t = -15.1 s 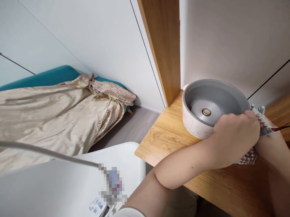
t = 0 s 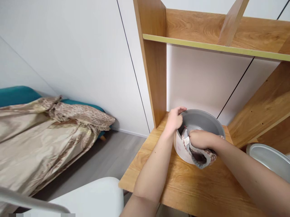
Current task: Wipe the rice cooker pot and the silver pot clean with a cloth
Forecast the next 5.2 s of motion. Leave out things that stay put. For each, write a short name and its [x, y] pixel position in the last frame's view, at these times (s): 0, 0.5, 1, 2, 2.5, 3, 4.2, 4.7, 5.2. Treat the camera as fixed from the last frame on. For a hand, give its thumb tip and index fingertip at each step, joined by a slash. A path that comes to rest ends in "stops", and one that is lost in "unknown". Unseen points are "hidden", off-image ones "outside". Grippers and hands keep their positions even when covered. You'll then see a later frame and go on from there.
patterned red and grey cloth: hidden [203, 159] [200, 158] [201, 158] [201, 158] hidden [199, 158] stops
left hand: [181, 118]/[187, 111] [181, 118]/[187, 111] [183, 118]/[188, 112] [184, 119]/[189, 113] [183, 120]/[188, 112] [183, 120]/[188, 112] [183, 120]/[187, 112] [184, 117]/[186, 111] [180, 119]/[181, 119]

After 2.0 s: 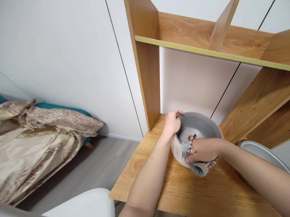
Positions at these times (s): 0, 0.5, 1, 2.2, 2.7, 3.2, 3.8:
left hand: [178, 121]/[184, 114] [178, 122]/[182, 114] [178, 122]/[182, 114] [177, 121]/[182, 114] [179, 119]/[180, 112] [174, 121]/[175, 121] [173, 121]/[177, 121]

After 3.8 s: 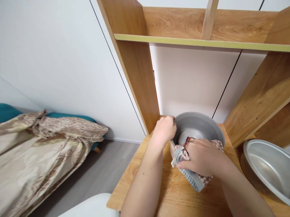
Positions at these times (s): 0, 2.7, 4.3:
patterned red and grey cloth: [195, 166] [184, 159] [181, 159]
left hand: [171, 123]/[176, 123] [177, 123]/[180, 113] [176, 123]/[182, 116]
right hand: [178, 164]/[188, 161] [172, 157]/[181, 160] [166, 158]/[170, 154]

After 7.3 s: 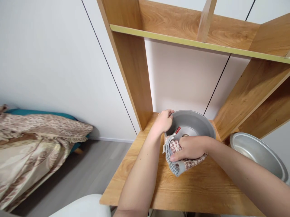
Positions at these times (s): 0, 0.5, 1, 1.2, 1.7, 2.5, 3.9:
left hand: [171, 116]/[175, 112] [171, 116]/[175, 112] [171, 117]/[175, 112] [171, 117]/[176, 113] [171, 117]/[175, 112] [180, 123]/[183, 124] [170, 118]/[173, 121]

